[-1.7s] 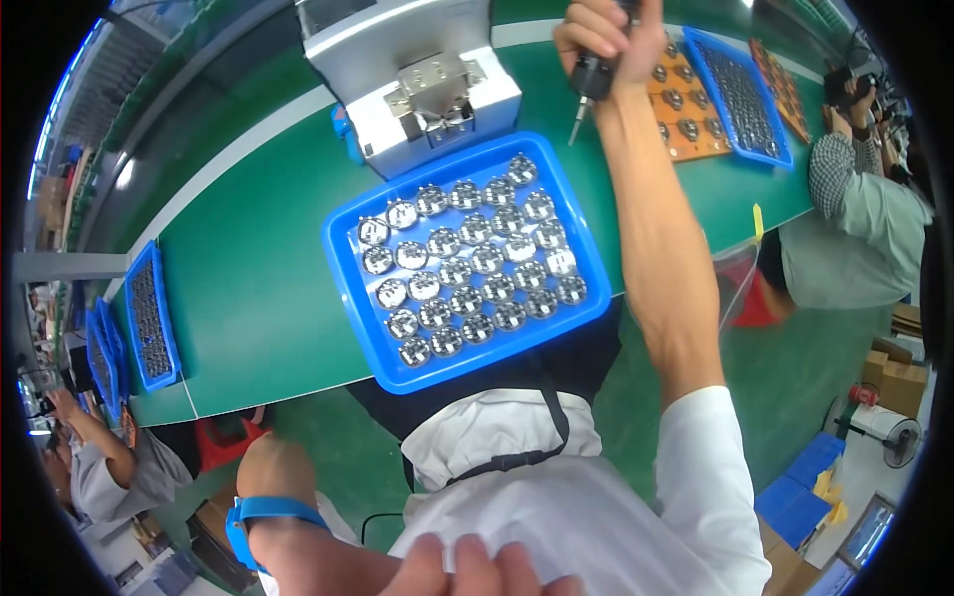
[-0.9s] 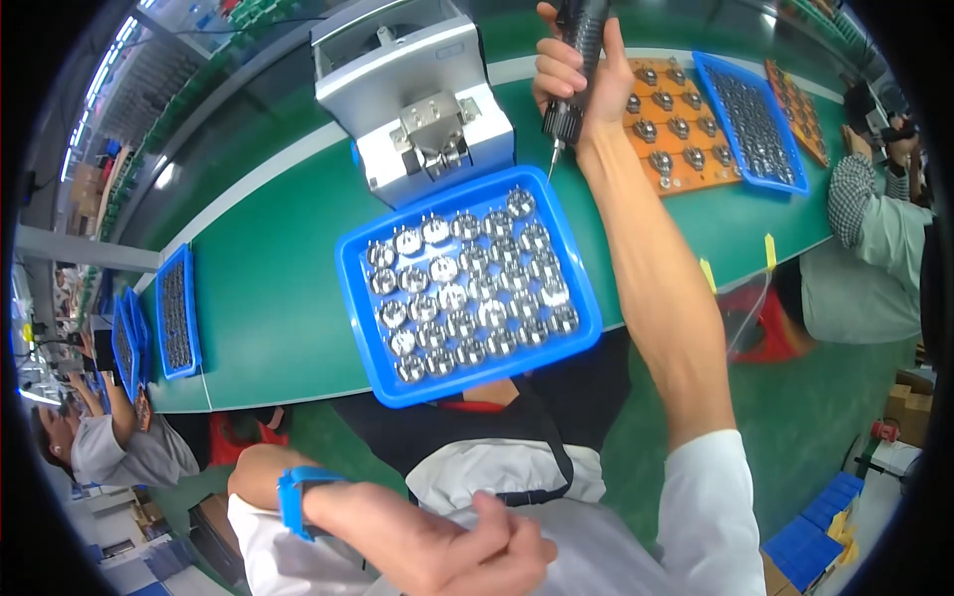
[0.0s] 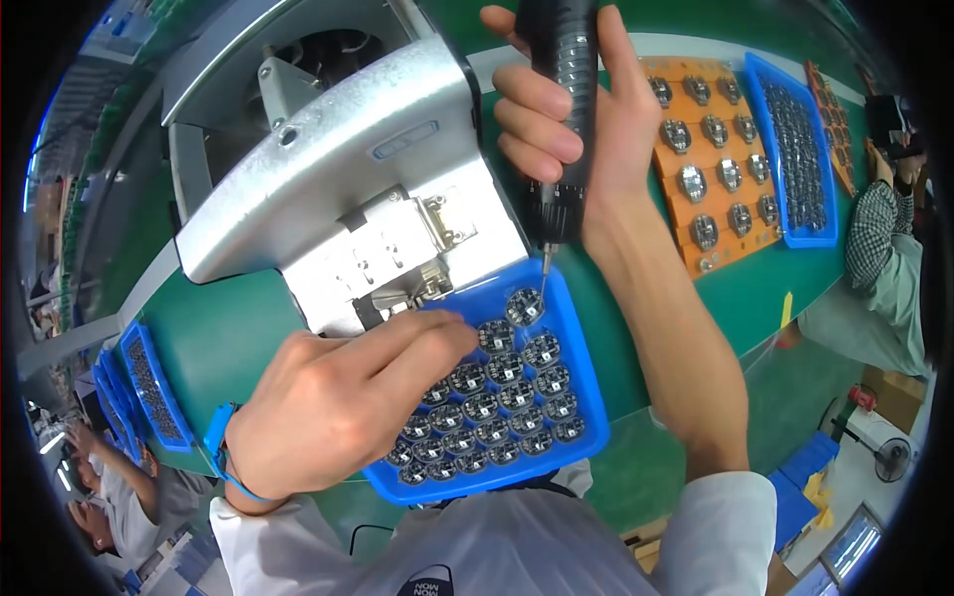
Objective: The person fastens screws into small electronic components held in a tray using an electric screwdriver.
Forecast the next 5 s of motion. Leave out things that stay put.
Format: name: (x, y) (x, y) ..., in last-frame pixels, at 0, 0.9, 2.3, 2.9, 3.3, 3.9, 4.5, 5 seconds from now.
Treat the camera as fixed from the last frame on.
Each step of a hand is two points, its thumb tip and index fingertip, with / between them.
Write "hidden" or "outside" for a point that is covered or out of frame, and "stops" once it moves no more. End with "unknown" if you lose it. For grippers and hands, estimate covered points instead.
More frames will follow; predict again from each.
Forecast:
black electric screwdriver: (563, 107) (785, 252) hidden (676, 562) outside (424, 548) (387, 481) (446, 494)
round metal component: (403, 387) (403, 387) (403, 387) (403, 387) (403, 387) (443, 375) stops
left hand: (402, 358)/(454, 338) (445, 405)/(463, 387) (203, 125)/(238, 130) (181, 262)/(161, 220) (332, 413)/(345, 414) (434, 472)/(418, 426) (430, 469)/(421, 424) (433, 462)/(419, 420)
right hand: (613, 22)/(503, 2) (828, 364)/(630, 140) unknown

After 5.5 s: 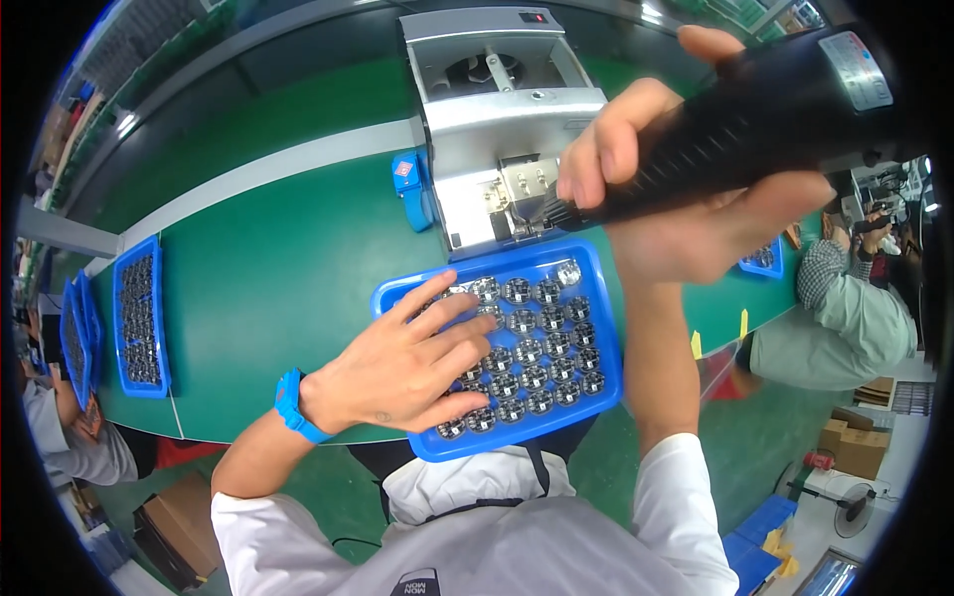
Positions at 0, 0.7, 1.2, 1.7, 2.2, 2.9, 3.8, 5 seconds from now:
black electric screwdriver: (730, 134) (697, 261) (656, 257) (665, 286) (658, 360) (687, 183) (667, 193) (738, 141)
round metal component: (489, 316) (492, 324) (488, 325) (488, 327) (478, 328) (462, 329) stops
left hand: (484, 402)/(475, 353) (482, 398)/(479, 324) (481, 398)/(478, 327) (479, 395)/(477, 326) (476, 394)/(474, 326) (414, 356)/(430, 334) (400, 369)/(433, 347) (472, 458)/(414, 365)
right hand: (823, 222)/(659, 73) (750, 338)/(572, 174) (689, 327)/(512, 205) (674, 351)/(504, 229) (517, 380)/(503, 313) (774, 212)/(649, 72) (767, 224)/(630, 83) (823, 192)/(677, 99)

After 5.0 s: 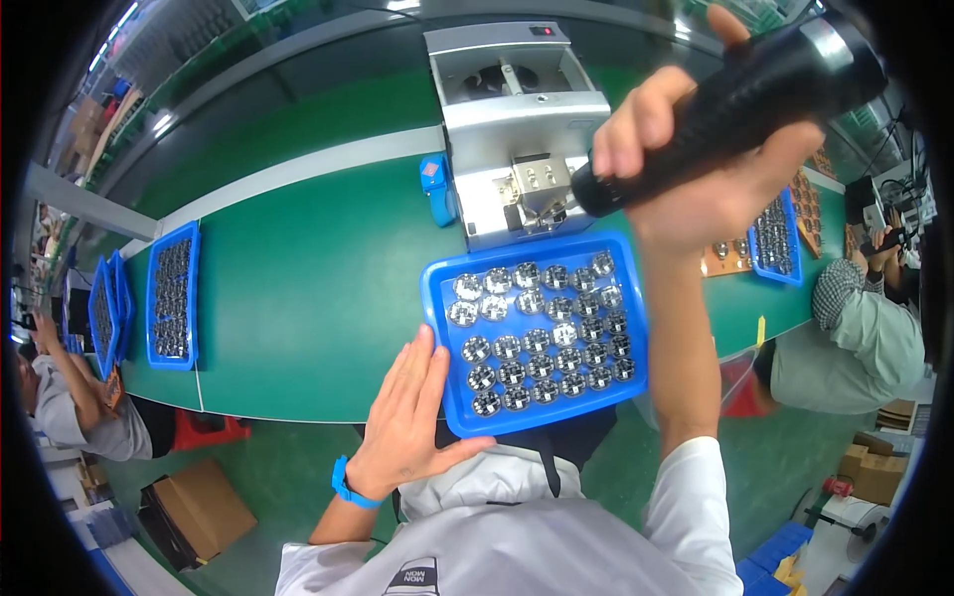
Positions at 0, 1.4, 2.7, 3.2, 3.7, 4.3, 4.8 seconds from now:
black electric screwdriver: (730, 116) (708, 104) (640, 255) (605, 227) (718, 175) (720, 121) (734, 130)
left hand: (493, 445)/(442, 345) (518, 425)/(443, 356) (520, 419)/(489, 354) stops
right hand: (817, 159)/(672, 83) (767, 208)/(599, 35) (662, 314)/(511, 192) (599, 292)/(478, 214) (816, 242)/(647, 68) (799, 220)/(628, 74) (817, 216)/(678, 35)

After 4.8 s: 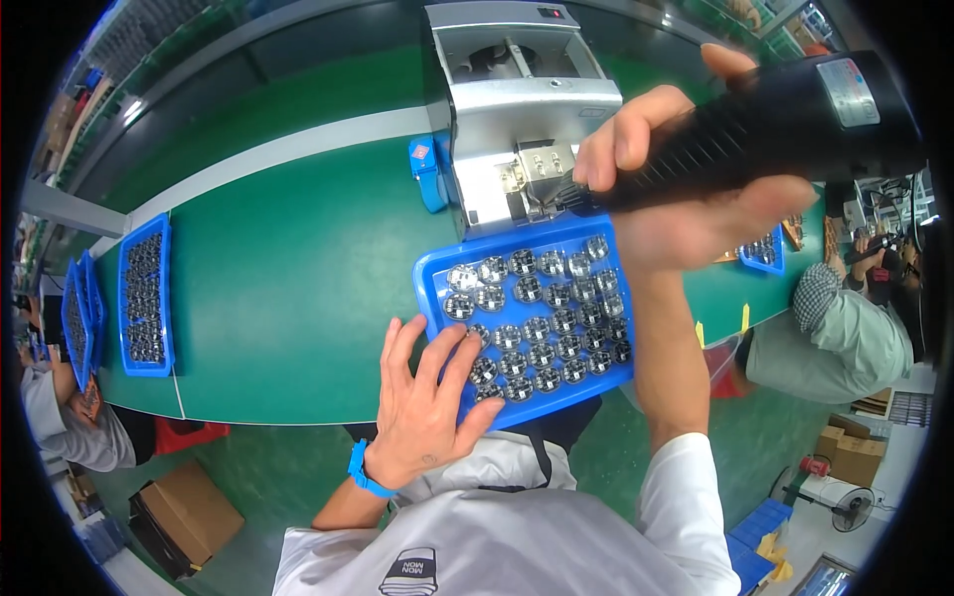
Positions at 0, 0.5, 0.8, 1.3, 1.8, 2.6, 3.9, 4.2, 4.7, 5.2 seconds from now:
black electric screwdriver: (745, 137) (759, 55) (750, 49) (757, 110) (708, 92) (647, 266) (744, 154) (738, 154) (755, 156) (744, 130)
right hand: (820, 230)/(694, 34) (832, 86)/(765, 7) (825, 84)/(768, 15) (802, 205)/(670, 18) (759, 186)/(609, 33) (654, 335)/(490, 204) (853, 225)/(738, 19) (838, 221)/(716, 32) (833, 231)/(741, 43) (790, 210)/(653, 29)

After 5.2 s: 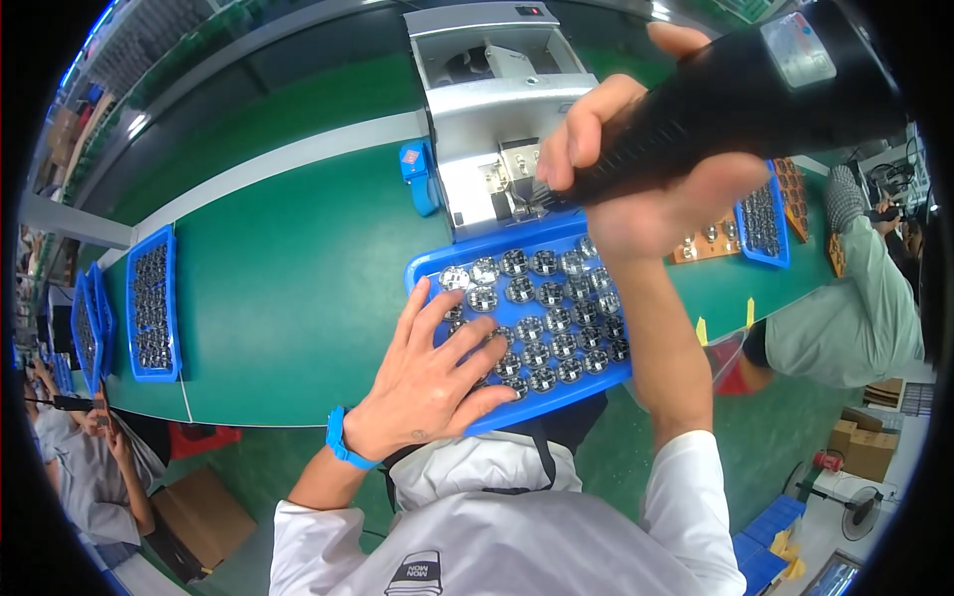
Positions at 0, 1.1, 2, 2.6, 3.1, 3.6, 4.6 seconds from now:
black electric screwdriver: (715, 112) (649, 239) (715, 105) (675, 250) (638, 276) (644, 333) (694, 249)
right hand: (768, 193)/(618, 17) (641, 289)/(515, 188) (742, 157)/(573, 116) (724, 318)/(535, 188) (645, 357)/(496, 228) (527, 371)/(507, 279) (750, 307)/(615, 126)

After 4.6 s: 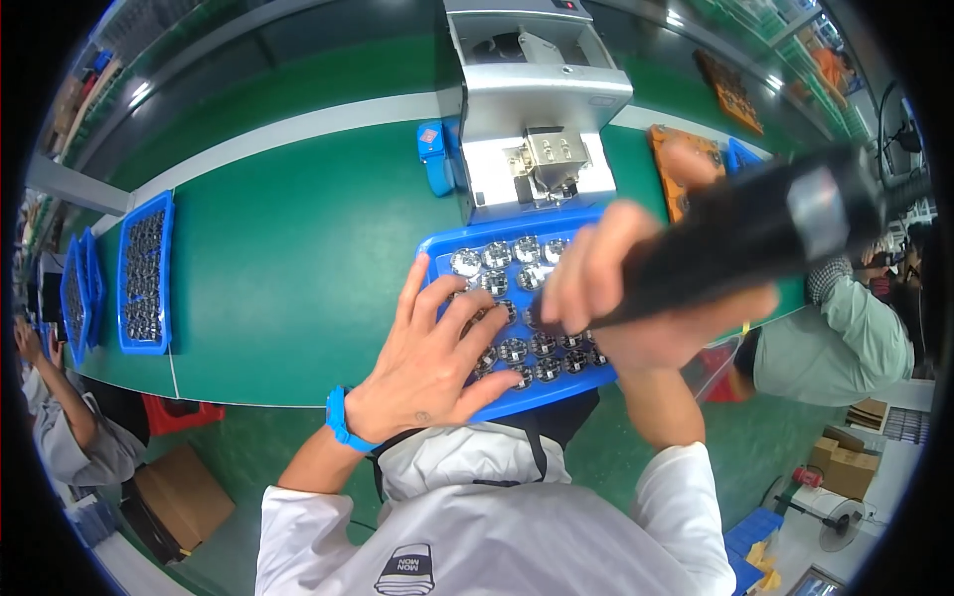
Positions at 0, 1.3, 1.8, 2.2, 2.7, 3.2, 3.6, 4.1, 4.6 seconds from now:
black electric screwdriver: (723, 241) (732, 105) (711, 214) (695, 235) (777, 149) (741, 108) (764, 114) (766, 231) (719, 263)
left hand: (512, 381)/(502, 321) (537, 379)/(524, 315) (536, 381)/(527, 320) (536, 380)/(526, 320) (535, 376)/(529, 316) (537, 376)/(523, 312) (538, 375)/(524, 312) (534, 376)/(527, 313) (536, 378)/(522, 323)
right hand: (771, 300)/(655, 118) (744, 141)/(625, 87) (745, 269)/(596, 150) (718, 302)/(579, 192) (828, 246)/(670, 107) (815, 196)/(640, 23) (810, 204)/(648, 18) (817, 300)/(668, 140) (754, 330)/(596, 200)

